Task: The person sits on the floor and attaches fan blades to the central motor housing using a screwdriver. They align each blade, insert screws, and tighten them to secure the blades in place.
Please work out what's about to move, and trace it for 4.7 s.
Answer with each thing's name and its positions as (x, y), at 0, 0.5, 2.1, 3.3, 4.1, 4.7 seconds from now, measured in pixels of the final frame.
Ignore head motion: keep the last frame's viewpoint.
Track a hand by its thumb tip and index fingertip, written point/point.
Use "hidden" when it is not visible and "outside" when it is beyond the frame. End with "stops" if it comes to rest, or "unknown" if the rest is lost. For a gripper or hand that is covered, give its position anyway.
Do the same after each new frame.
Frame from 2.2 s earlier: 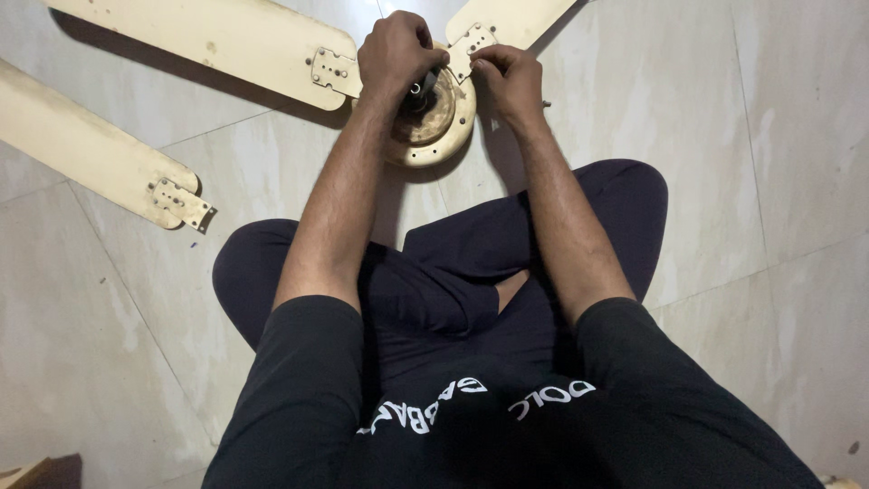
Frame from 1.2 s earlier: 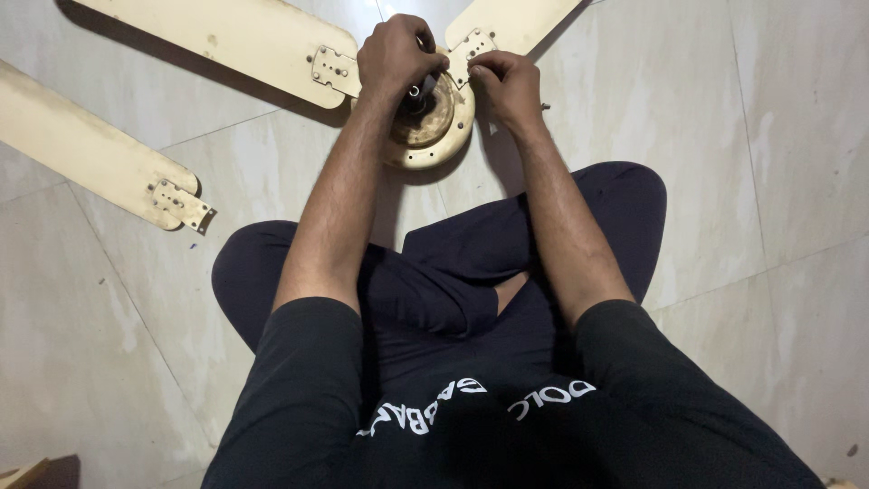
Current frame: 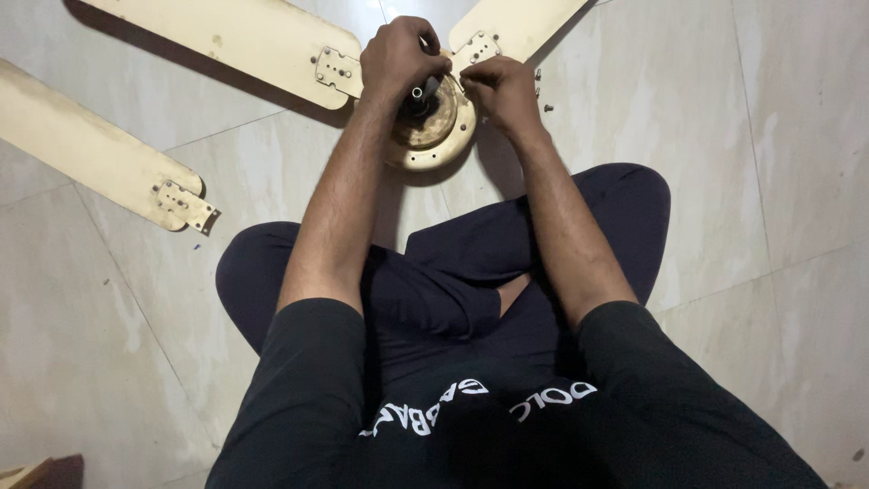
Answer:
red-handled screwdriver: (454, 79) hidden hidden (466, 45) (476, 32) (482, 44)
cream fan blade: (519, 22) (522, 20) (528, 17) (544, 12) outside outside
right hand: (467, 80)/(466, 72) (468, 87)/(465, 79) (473, 64)/(467, 52) (471, 64)/(472, 55) (475, 50)/(478, 24) (479, 58)/(486, 31)

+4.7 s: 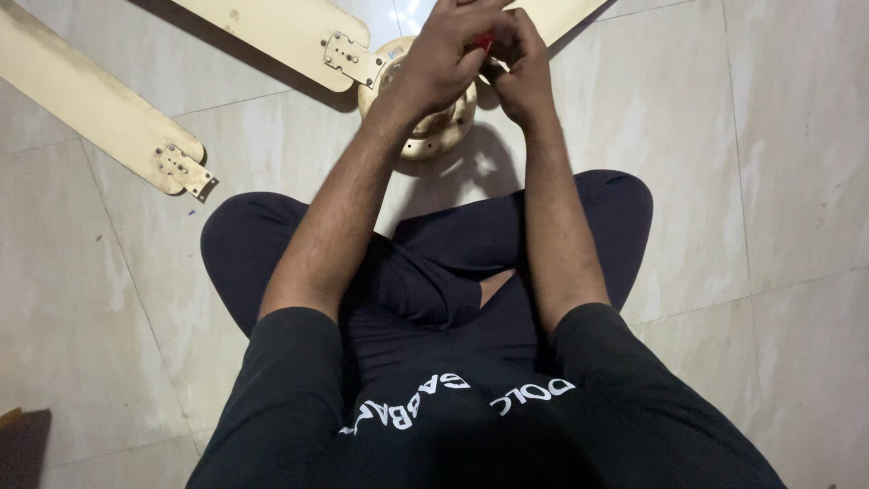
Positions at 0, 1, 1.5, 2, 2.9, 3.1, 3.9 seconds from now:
cream fan blade: (559, 16) (559, 16) (559, 16) (559, 16) (559, 16) (559, 16) outside
left hand: (482, 41)/(508, 22) (487, 63)/(503, 22) (498, 67)/(499, 39) (490, 59)/(494, 24) (486, 47)/(485, 21) (486, 48)/(486, 19) (500, 58)/(493, 29)
right hand: (478, 58)/(487, 32) (477, 71)/(480, 28) (474, 69)/(490, 48) (488, 62)/(487, 35) (479, 71)/(474, 32) (479, 69)/(474, 33) (464, 88)/(465, 78)

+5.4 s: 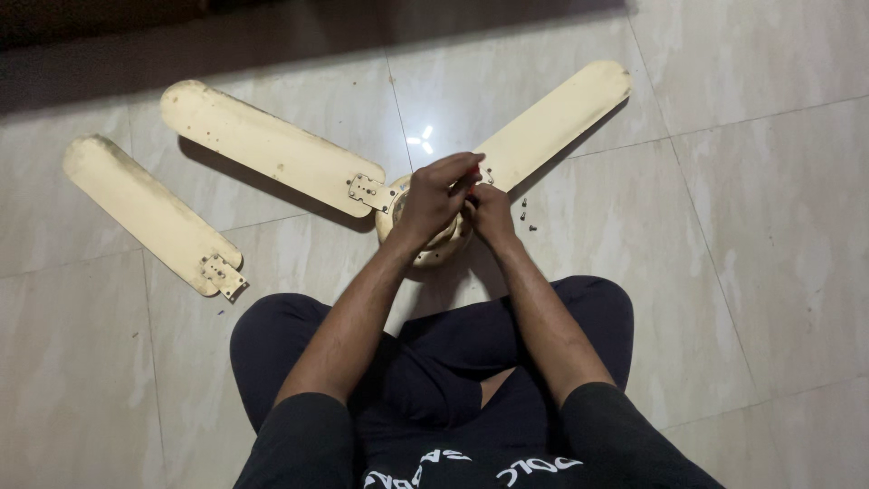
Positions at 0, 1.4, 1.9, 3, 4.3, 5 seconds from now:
red-handled screwdriver: (475, 173) (472, 181) (463, 182) (444, 170) (400, 157) (410, 166)
cream fan blade: (554, 124) (554, 119) (552, 122) (530, 140) (493, 164) (494, 159)
left hand: (474, 180)/(480, 155) (467, 187)/(482, 160) (481, 185)/(474, 163) (449, 162)/(440, 127) (417, 178)/(417, 170) (426, 191)/(427, 182)
right hand: (464, 200)/(461, 196) (464, 205)/(462, 195) (463, 206)/(463, 194) (481, 207)/(487, 194) (502, 178)/(499, 179) (490, 188)/(484, 188)

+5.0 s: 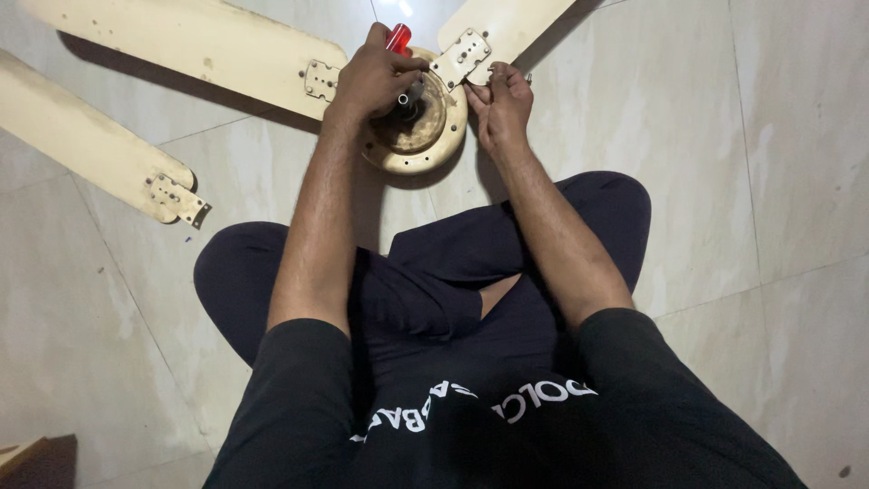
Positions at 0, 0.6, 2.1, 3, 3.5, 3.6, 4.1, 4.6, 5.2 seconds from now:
red-handled screwdriver: (398, 41) (399, 41) (398, 34) (397, 32) (397, 31) (396, 30) outside (420, 5) outside
cream fan blade: (505, 24) (505, 24) (510, 3) (513, 2) outside outside outside outside (526, 0)
left hand: (421, 75)/(422, 63) (422, 74)/(422, 64) (423, 67)/(419, 58) (423, 65)/(418, 57) (420, 65)/(417, 56) (416, 60)/(415, 44) outside (445, 19)/outside (444, 13)/outside
right hand: (500, 66)/(492, 67) (497, 64)/(489, 65) (434, 62)/(441, 53) (434, 61)/(445, 56) (433, 62)/(445, 54) (437, 59)/(447, 51) (445, 35)/(436, 23) (434, 48)/(428, 34) (437, 44)/(434, 32)

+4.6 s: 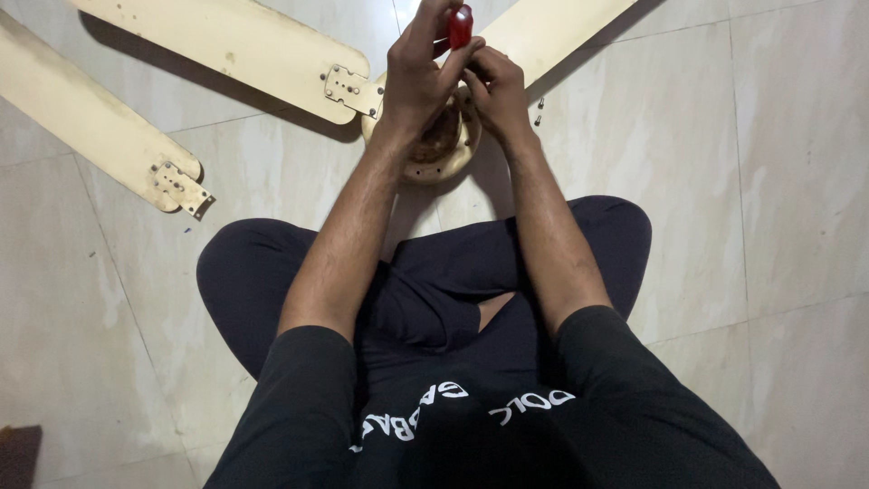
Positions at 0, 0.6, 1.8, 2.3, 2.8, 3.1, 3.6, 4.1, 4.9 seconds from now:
red-handled screwdriver: (460, 30) (476, 24) (464, 68) (474, 54) (464, 61) (465, 57) (460, 49) (472, 54) (464, 44)
cream fan blade: (550, 30) (554, 33) (547, 43) (540, 53) (530, 65) (529, 59) (528, 56) (522, 56) (516, 52)
left hand: (482, 44)/outside (482, 39)/(473, 1) (470, 71)/(481, 46) (473, 60)/(481, 32) (464, 55)/(469, 37) (483, 61)/(481, 40) (462, 52)/(465, 38) (481, 51)/(475, 28) (478, 44)/(472, 26)
right hand: (463, 70)/(459, 56) (466, 66)/(464, 55) (470, 74)/(462, 48) (493, 98)/(509, 68) (523, 96)/(535, 91) (518, 96)/(525, 90) (518, 95)/(526, 87) (516, 89)/(507, 94) (514, 87)/(504, 94)

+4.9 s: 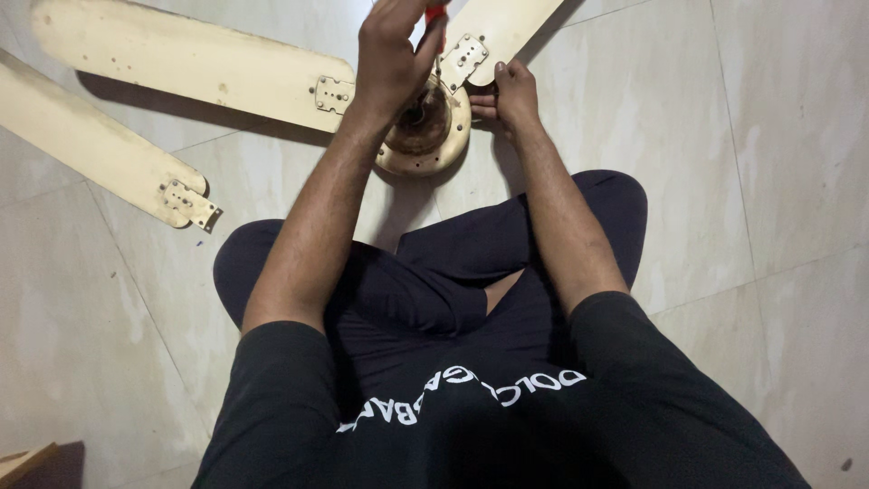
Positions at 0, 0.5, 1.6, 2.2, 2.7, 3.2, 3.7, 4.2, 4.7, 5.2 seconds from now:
left hand: (449, 18)/outside (453, 22)/(435, 16) (444, 28)/(448, 4) (424, 24)/(435, 2) (438, 19)/outside (452, 23)/(436, 12) (425, 13)/outside (450, 19)/(437, 3) (444, 23)/(434, 12) (442, 16)/(429, 4)
right hand: (502, 64)/(492, 72) (498, 63)/(489, 68) (467, 79)/(475, 68) stops

